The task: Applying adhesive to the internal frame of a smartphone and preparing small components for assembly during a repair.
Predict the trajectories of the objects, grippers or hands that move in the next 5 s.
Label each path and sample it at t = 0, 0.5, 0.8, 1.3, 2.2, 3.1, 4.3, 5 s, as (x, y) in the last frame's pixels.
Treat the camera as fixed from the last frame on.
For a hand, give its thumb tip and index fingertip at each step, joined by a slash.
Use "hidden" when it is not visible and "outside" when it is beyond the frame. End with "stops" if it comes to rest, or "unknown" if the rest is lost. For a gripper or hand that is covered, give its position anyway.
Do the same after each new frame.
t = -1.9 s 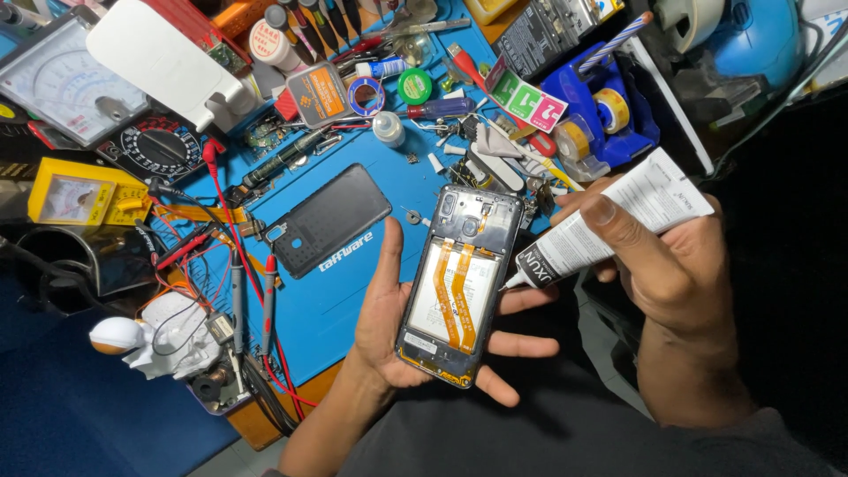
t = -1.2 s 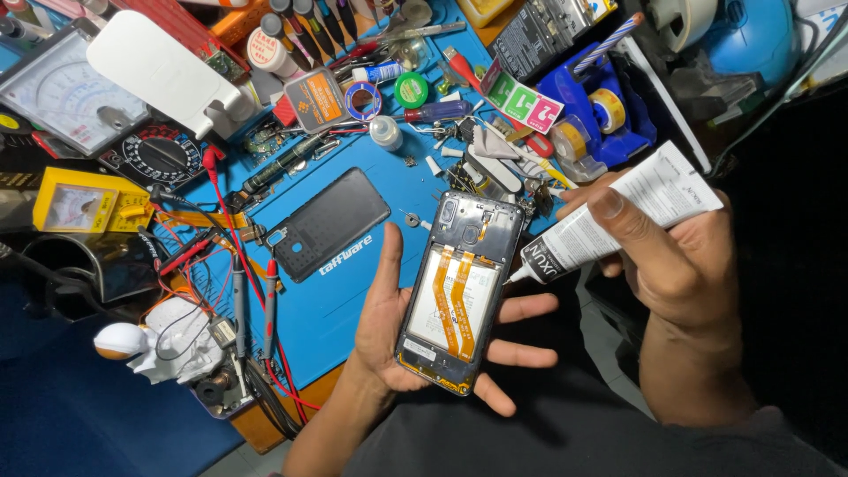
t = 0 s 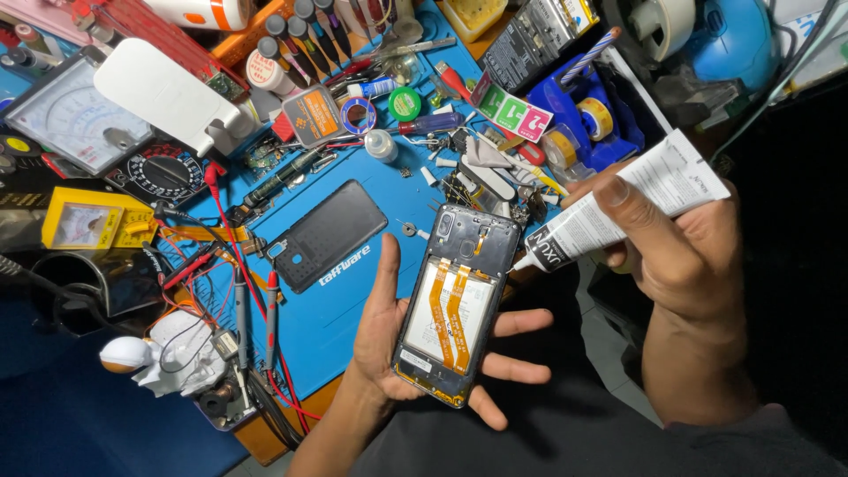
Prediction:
opened smartphone with orange flex cables: (456, 306) (457, 309) (458, 311) (457, 314) (455, 323) (347, 406) (347, 316) (319, 310)
white JXUN glue tube: (623, 203) (631, 200) (637, 197) (646, 190) (670, 205) (551, 283) (418, 313) (358, 304)
left hand: (383, 237)/(521, 272) (383, 240)/(520, 278) (384, 241)/(517, 275) (385, 243)/(517, 270) (380, 245)/(513, 269) (272, 392)/(375, 322) (400, 348)/(359, 286) (340, 292)/(314, 254)
right hand: (604, 179)/(582, 192) (615, 175)/(590, 189) (618, 170)/(593, 184) (628, 168)/(599, 176) (644, 193)/(624, 190) (570, 283)/(549, 259) (422, 344)/(418, 302) (519, 174)/(522, 157)

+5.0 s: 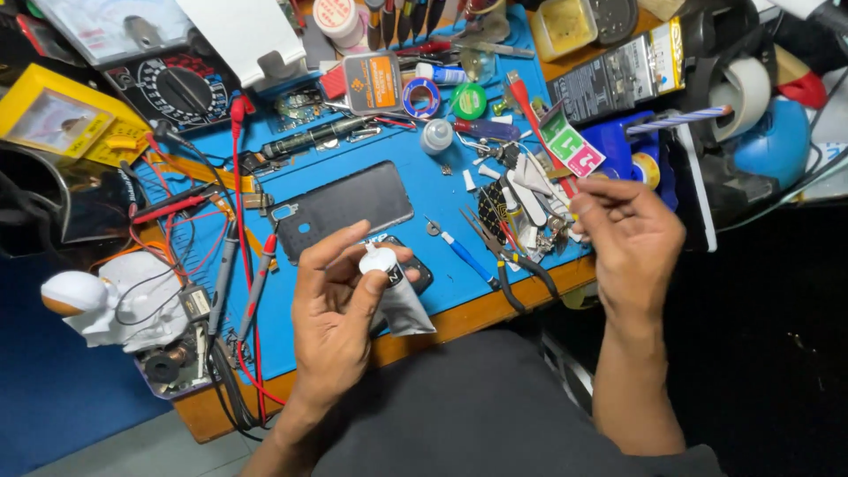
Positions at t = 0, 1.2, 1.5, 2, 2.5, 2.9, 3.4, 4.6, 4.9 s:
white JXUN glue tube: (395, 291) (423, 303) (434, 298) (424, 308) (433, 304) stops
small white nozzle cap: hidden (530, 239) (497, 276) (489, 287) (499, 290) (489, 294) (494, 290) (496, 284) (489, 291)
left hand: (379, 275)/(359, 226) (434, 280)/(437, 233) (491, 291)/(485, 270) (479, 294)/(478, 289) (485, 297)/(484, 294) (479, 301)/(476, 295) (479, 298)/(473, 294) (482, 293)/(483, 286) (480, 299)/(478, 296)
right hand: (571, 200)/(578, 185) (532, 243)/(532, 229) (496, 282)/(503, 269) (495, 293)/(492, 282) (506, 299)/(505, 280) (499, 299)/(493, 284) (500, 294)/(495, 281) (499, 292)/(497, 275) (499, 295)/(495, 286)

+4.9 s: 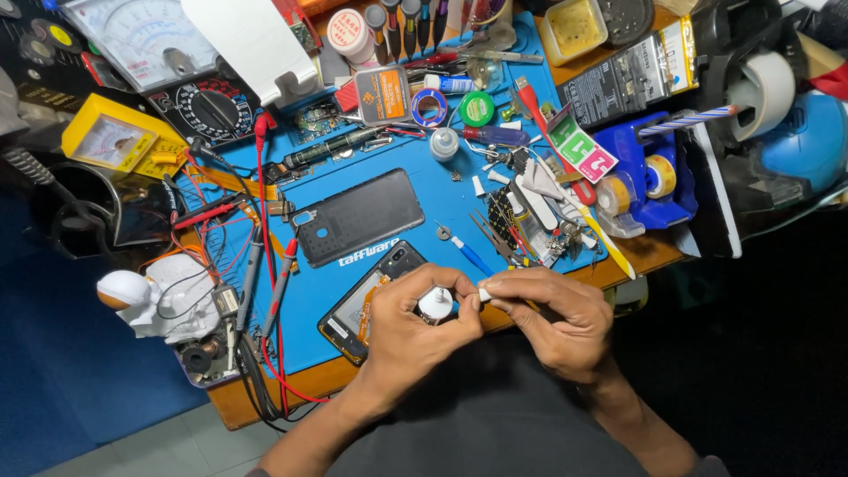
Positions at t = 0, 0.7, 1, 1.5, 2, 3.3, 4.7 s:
white JXUN glue tube: (435, 306) (429, 307) (418, 302) (432, 317) (428, 308) (441, 317) (432, 309)
small white nozzle cap: (486, 294) (485, 299) (505, 290) (496, 292) (484, 299) (498, 299) (484, 290)
right hand: (497, 299)/(491, 289) (497, 302)/(492, 290) (514, 296)/(503, 282) (502, 299)/(501, 285) (496, 301)/(489, 296) (507, 298)/(500, 288) (496, 294)/(490, 286)

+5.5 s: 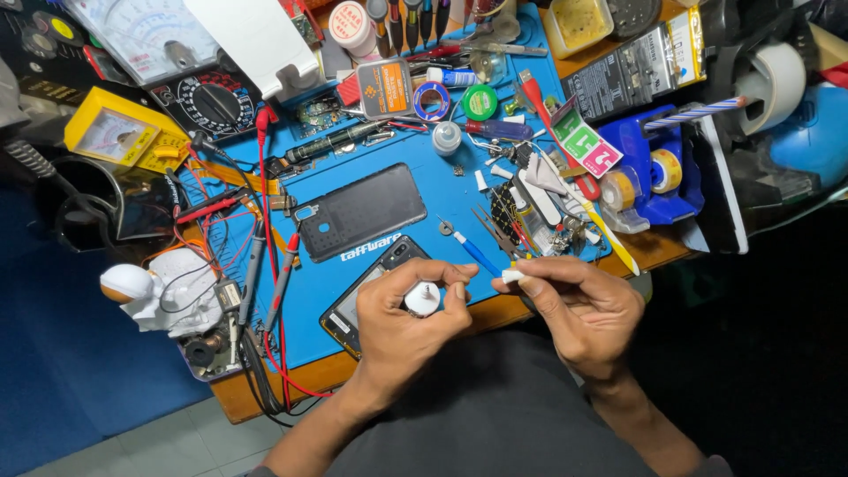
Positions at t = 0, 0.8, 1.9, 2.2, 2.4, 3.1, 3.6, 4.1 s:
white JXUN glue tube: (421, 301) (434, 305) (438, 305) (438, 306) (403, 297) (460, 311) (454, 314) (450, 315)
small white nozzle cap: (511, 276) (499, 290) (495, 290) (498, 288) (571, 266) (516, 297) (508, 302) (507, 304)
left hand: (464, 281)/(465, 287) (484, 290)/(482, 284) (481, 290)/(470, 296) (473, 287)/(465, 293) (449, 282)/(444, 292) (506, 294)/(502, 293) (499, 296)/(493, 299) (490, 300)/(490, 299)
right hand: (520, 282)/(516, 268) (499, 296)/(498, 279) (499, 292)/(492, 282) (517, 283)/(505, 282) (592, 258)/(565, 279) (532, 286)/(520, 304) (515, 297)/(501, 303) (517, 296)/(508, 312)

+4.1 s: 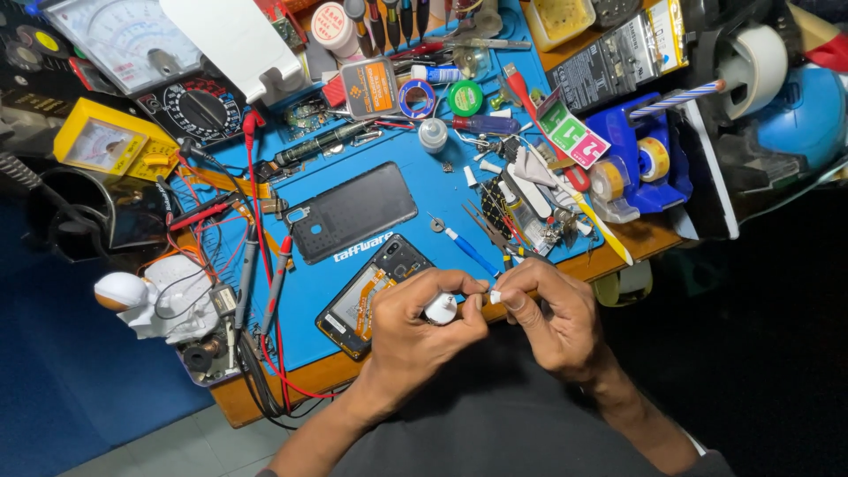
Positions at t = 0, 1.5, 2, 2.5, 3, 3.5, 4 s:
white JXUN glue tube: (440, 310) (381, 283) (418, 288) (407, 276) (405, 273) (406, 287) (418, 292)
small white nozzle cap: (497, 297) (548, 242) hidden hidden hidden hidden hidden
small white nozzle cap: (490, 167) (490, 167) (490, 167) hidden hidden hidden (469, 240)
left hand: (480, 294)/(480, 293) (420, 264)/(424, 266) (450, 282)/(433, 262) (423, 268)/(436, 240) (416, 264)/(425, 230) (407, 265)/(428, 241) (426, 278)/(445, 252)
right hand: (506, 288)/(499, 304) (546, 242)/(546, 240) (494, 174)/(493, 164) (482, 174)/(488, 170) (488, 172)/(484, 162) (454, 221)/(445, 206) (462, 250)/(448, 233)

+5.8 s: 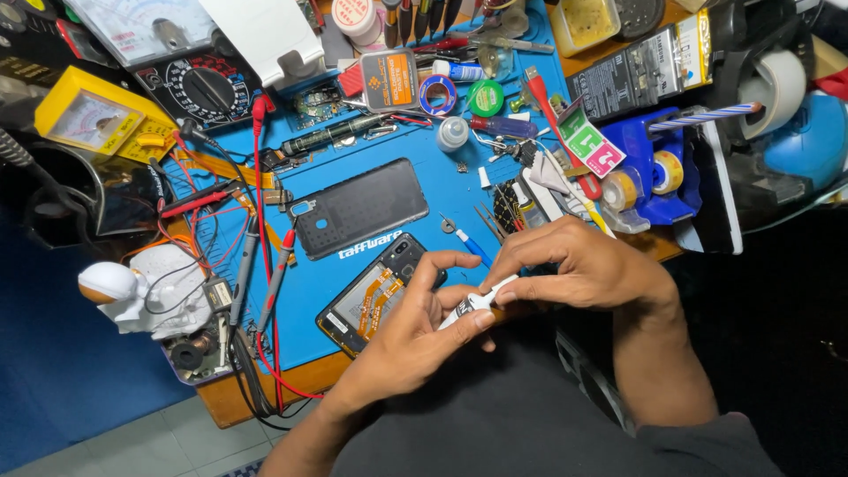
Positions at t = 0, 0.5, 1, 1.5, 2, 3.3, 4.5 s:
white JXUN glue tube: (460, 314) (461, 303) (458, 308) (443, 289) (261, 213) outside hidden
small white nozzle cap: (504, 284) (498, 267) (495, 275) (467, 249) (226, 165) outside hidden
left hand: (487, 314)/(481, 266) (481, 300)/(471, 258) (480, 310)/(469, 265) (464, 294)/(447, 249) (296, 208)/(191, 174) outside outside
right hand: (500, 297)/(484, 293) (505, 268)/(491, 256) (499, 276)/(486, 270) (501, 258)/(485, 219) (517, 274)/(505, 243) (507, 289)/(493, 262) (504, 302)/(488, 272)

